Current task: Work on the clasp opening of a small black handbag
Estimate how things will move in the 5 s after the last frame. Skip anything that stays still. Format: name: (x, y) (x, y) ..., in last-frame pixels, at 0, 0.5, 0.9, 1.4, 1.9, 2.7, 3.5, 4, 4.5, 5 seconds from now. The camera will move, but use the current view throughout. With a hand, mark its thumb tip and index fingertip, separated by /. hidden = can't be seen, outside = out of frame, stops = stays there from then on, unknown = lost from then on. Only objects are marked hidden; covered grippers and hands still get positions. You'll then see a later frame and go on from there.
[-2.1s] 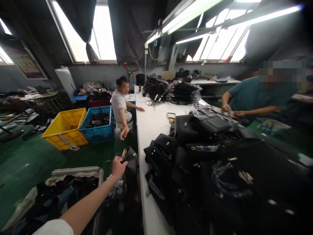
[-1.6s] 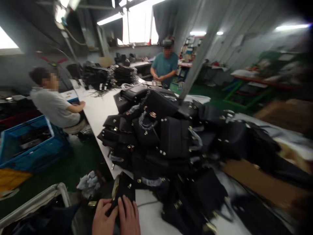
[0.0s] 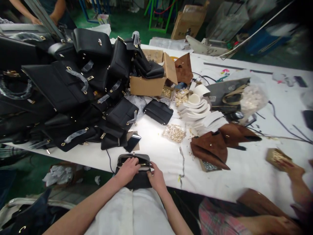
small black handbag with gold clasp: (136, 172) (136, 172) (136, 171) (135, 171) (129, 171) (136, 168) (139, 171) (139, 172) (142, 174) (141, 175)
left hand: (138, 170)/(140, 168) (141, 167)/(142, 164) (143, 164)/(144, 165) (141, 165)/(145, 162) (114, 153)/(118, 149) (122, 167)/(126, 159) (132, 174)/(128, 168) (144, 168)/(145, 166) unknown
right hand: (151, 171)/(151, 162) (152, 167)/(150, 164) (150, 167)/(149, 164) stops

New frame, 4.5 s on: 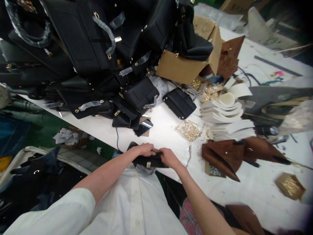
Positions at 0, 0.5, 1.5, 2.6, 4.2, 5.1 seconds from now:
small black handbag with gold clasp: (149, 159) (148, 160) (145, 165) (146, 164) (169, 190) (173, 204)
right hand: (163, 155)/(157, 153) (162, 155)/(157, 154) (135, 157)/(136, 157) (137, 159)/(134, 154) (158, 157)/(157, 161) (154, 168)/(153, 170)

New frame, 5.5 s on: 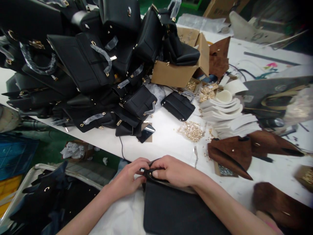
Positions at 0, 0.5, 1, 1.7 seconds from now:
small black handbag with gold clasp: (179, 206) (176, 204) (175, 203) (178, 200)
right hand: (155, 176)/(156, 179) (153, 175)/(153, 178) (152, 176)/(154, 179) (149, 174)/(151, 176)

